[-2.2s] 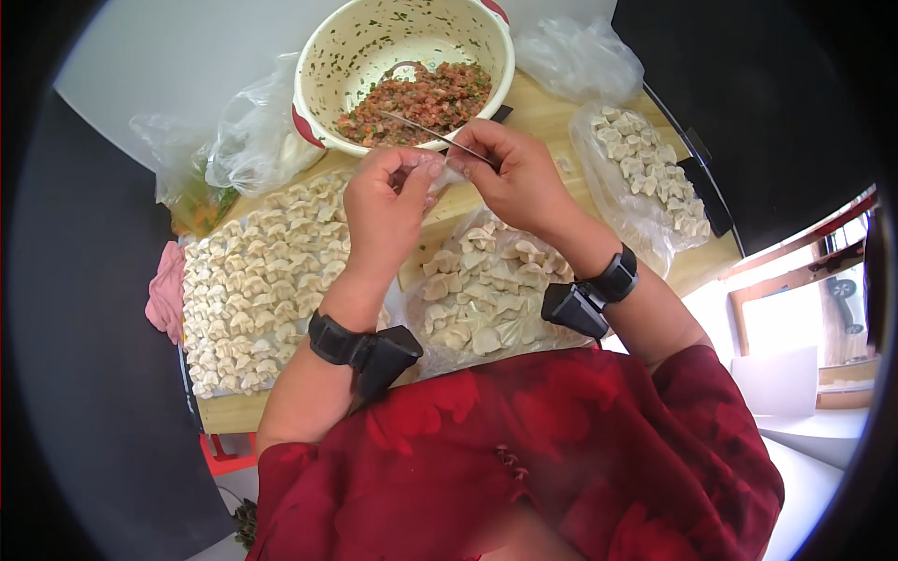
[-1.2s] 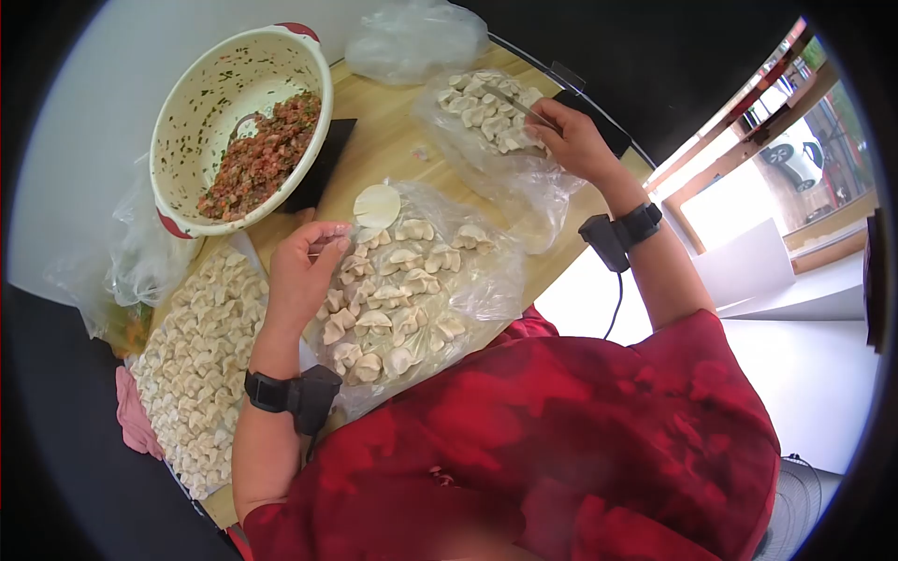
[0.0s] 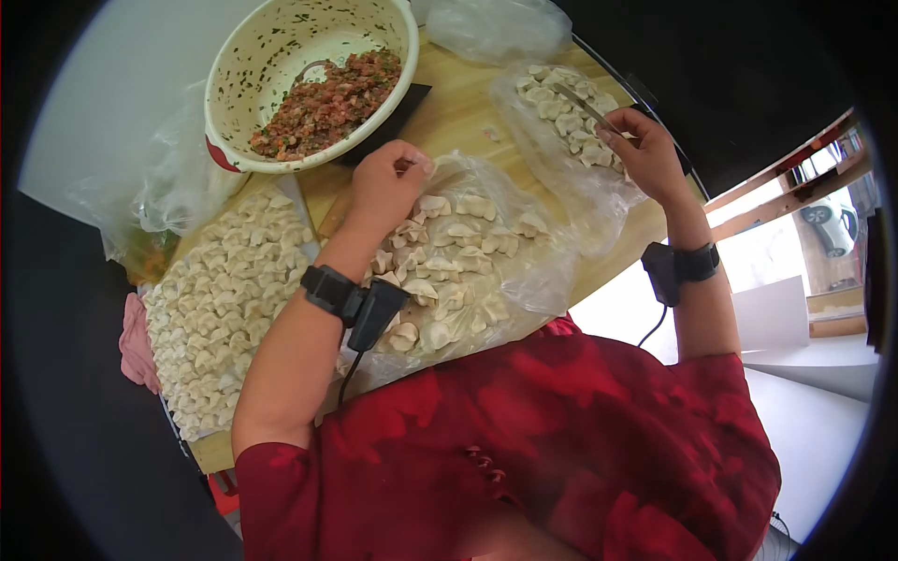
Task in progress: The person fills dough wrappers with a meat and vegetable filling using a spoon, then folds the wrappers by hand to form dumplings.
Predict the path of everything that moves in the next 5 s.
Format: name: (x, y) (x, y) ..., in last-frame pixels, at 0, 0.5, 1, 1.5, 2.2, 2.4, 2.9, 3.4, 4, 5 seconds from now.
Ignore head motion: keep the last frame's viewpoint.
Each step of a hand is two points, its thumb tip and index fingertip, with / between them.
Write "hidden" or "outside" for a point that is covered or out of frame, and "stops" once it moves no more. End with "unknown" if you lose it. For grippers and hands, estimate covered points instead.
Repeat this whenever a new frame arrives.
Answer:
flat metal filling spatula: (589, 109) (400, 95) (321, 120) (304, 107) (329, 116) (328, 129) (315, 139) (299, 144) (298, 154) (314, 132)
round dough wrapper (dumpling): (425, 170) (360, 197) (307, 199) (316, 161) (301, 212) (299, 212) (294, 190) (297, 192) (293, 189) (290, 162)
left hand: (427, 166)/(423, 167) (344, 182)/(364, 175) (287, 198)/(303, 185) (298, 186)/(309, 172) (292, 202)/(308, 189) (289, 200)/(304, 187) (270, 184)/(291, 170) (272, 189)/(291, 174) (267, 189)/(289, 173) (262, 156)/(287, 137)
right hand: (605, 130)/(607, 126) (437, 101)/(433, 103) (345, 102)/(336, 104) (319, 146)/(328, 138) (348, 103)/(339, 100) (345, 114)/(337, 114) (344, 121)/(331, 124) (337, 124)/(320, 125) (343, 142)/(324, 141) (349, 122)/(333, 117)

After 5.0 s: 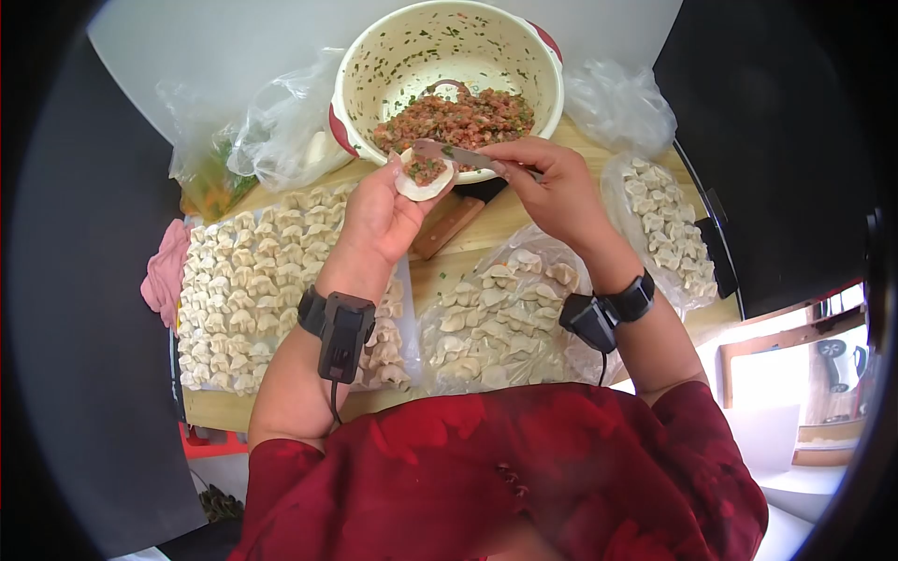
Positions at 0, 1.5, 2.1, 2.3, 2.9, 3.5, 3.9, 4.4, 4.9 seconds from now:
flat metal filling spatula: (467, 157) (478, 130) (472, 174) (479, 199) (497, 151) (487, 179) (489, 186) (496, 187) (602, 206)
round dough wrapper (dumpling): (425, 173) (426, 162) (441, 176) (443, 191) (464, 196) (476, 208) (482, 213) (493, 209) (615, 233)
left hand: (399, 154)/(424, 146) (397, 147)/(423, 139) (408, 159)/(437, 146) (408, 166)/(439, 154) (458, 184)/(482, 181) (466, 193)/(474, 187) (471, 211)/(472, 199) (483, 206)/(480, 201) (532, 246)/(539, 220)
right hand: (504, 163)/(490, 152) (513, 134)/(500, 122) (473, 194)/(472, 178) (475, 209)/(473, 199) (478, 192)/(484, 190) (488, 207)/(495, 204) (498, 211)/(506, 206) (511, 214)/(520, 212) (623, 237)/(621, 223)

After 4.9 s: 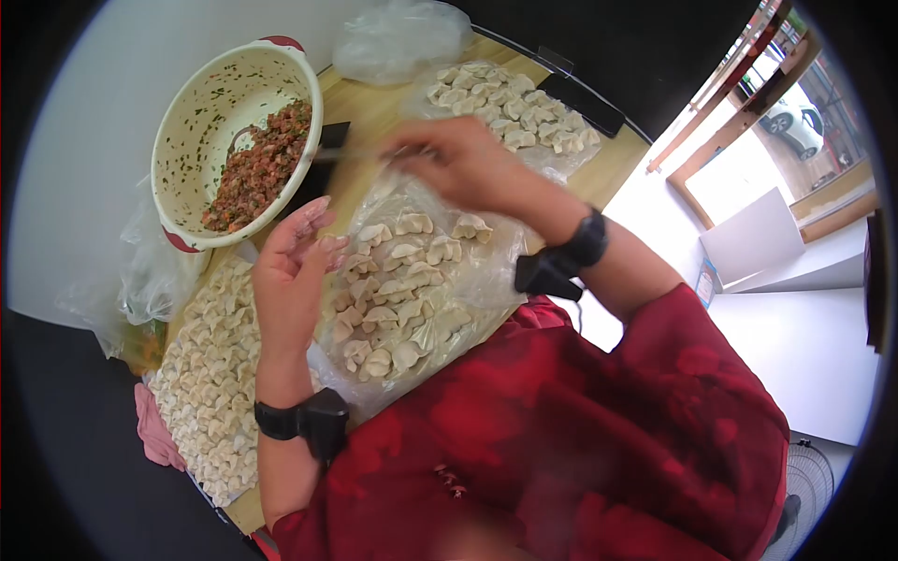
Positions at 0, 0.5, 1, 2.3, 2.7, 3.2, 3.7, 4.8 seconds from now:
flat metal filling spatula: (362, 153) (525, 129) (533, 127) (516, 212) (520, 208) (522, 203) (515, 216) (515, 221)
round dough wrapper (dumpling): (394, 165) (545, 145) (560, 139) hidden hidden hidden hidden hidden
left hand: (322, 236)/(320, 208) (254, 306)/(255, 289) (236, 359)/(238, 342) (252, 462)/(231, 450) (255, 461)/(232, 450) (252, 462)/(233, 452) (135, 324)/(138, 313) (171, 216)/(173, 209)
right hand: (404, 162)/(395, 152) (550, 145)/(543, 133) (555, 144)/(545, 129) (508, 221)/(508, 227) (516, 216)/(514, 214) (516, 212)/(514, 212) (502, 217)/(506, 226) (505, 225)/(502, 228)

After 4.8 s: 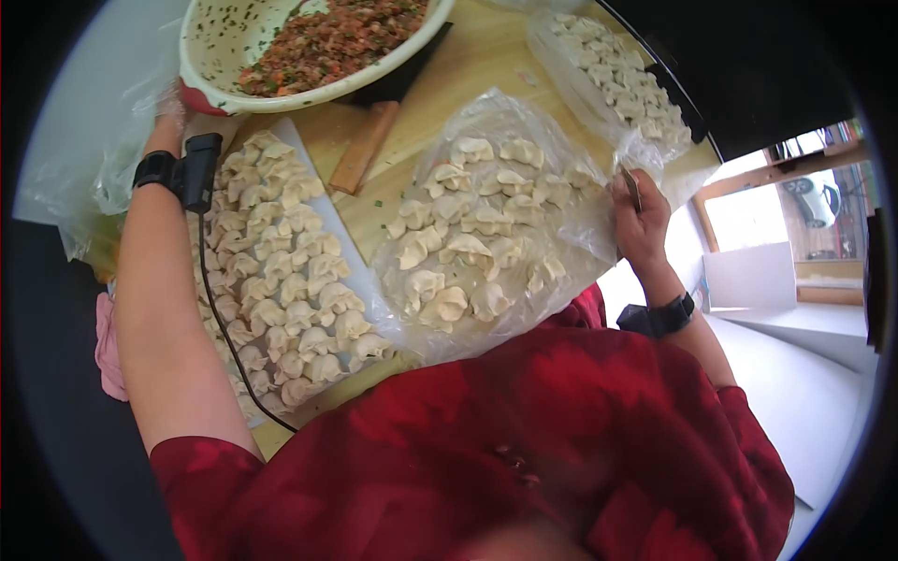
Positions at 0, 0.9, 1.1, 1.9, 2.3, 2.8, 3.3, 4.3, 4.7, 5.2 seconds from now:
clear plastic bag of wrappers: (137, 133) (137, 131) (135, 135) (152, 116) (152, 118) (150, 119) (157, 114) (147, 126) (143, 124) (154, 113)
left hand: (181, 91)/(185, 84) (198, 96)/(193, 85) (208, 93)/(204, 78) (211, 85)/(208, 89) (199, 79)/(202, 100) (218, 86)/(212, 89) (213, 99)/(208, 80) (237, 98)/(230, 74) (231, 99)/(210, 74) (199, 100)/(203, 99)

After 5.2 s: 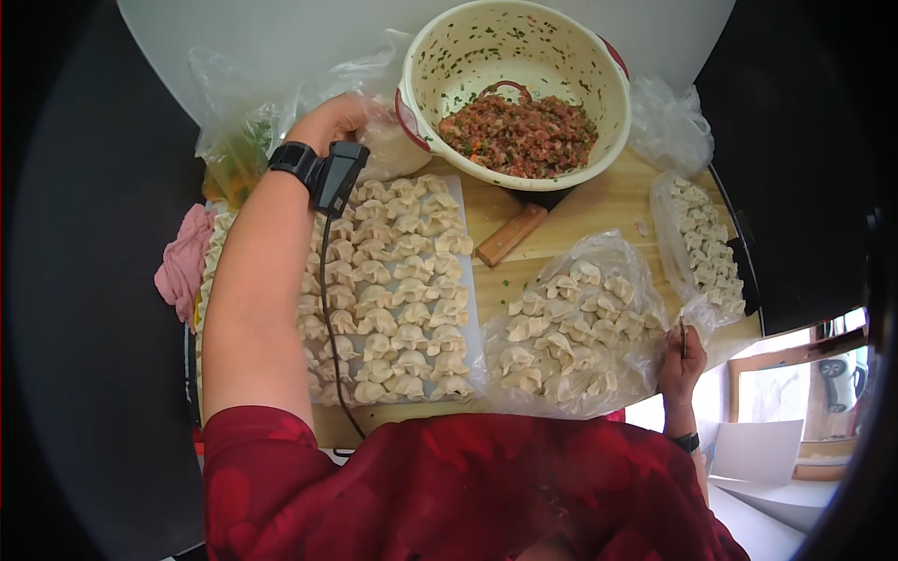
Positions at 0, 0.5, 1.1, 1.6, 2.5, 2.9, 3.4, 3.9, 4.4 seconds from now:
stack of round dough wrappers: hidden (324, 141) (572, 275) (621, 238) (606, 241) stops
clear plastic bag of wrappers: (351, 98) (359, 122) (359, 122) (359, 122) (359, 122) (349, 122) (343, 112) stops
left hand: (395, 116)/(393, 116) (323, 118)/(329, 112) (606, 270)/(602, 229) (643, 216)/(629, 211) (607, 245)/(584, 227) (337, 145)/(348, 140) (369, 163)/(369, 153) (368, 151)/(365, 143) (371, 145)/(366, 139)

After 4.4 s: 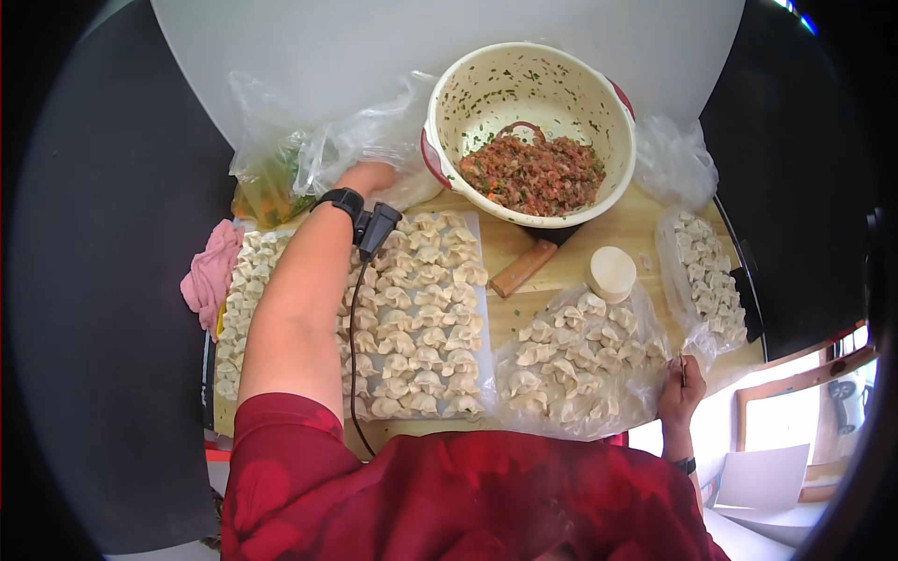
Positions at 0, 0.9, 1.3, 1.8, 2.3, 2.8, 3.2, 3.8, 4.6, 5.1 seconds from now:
flat metal filling spatula: (683, 370) (679, 373) (680, 371) (682, 372) (683, 371) (683, 371) (683, 373) (683, 370) (389, 115) (378, 120)
clear plastic bag of wrappers: (372, 144) (375, 139) (364, 143) (369, 142) (364, 140) (362, 144) (361, 142) (364, 146) (354, 146) (350, 151)
left hand: (396, 178)/(391, 171) (466, 188)/(473, 145) (440, 177)/(440, 152) (420, 170)/(423, 162) (418, 186)/(423, 167) (413, 166)/(408, 170) (412, 181)/(397, 172) (412, 170)/(414, 165) (376, 146)/(371, 141) (360, 147)/(368, 144)

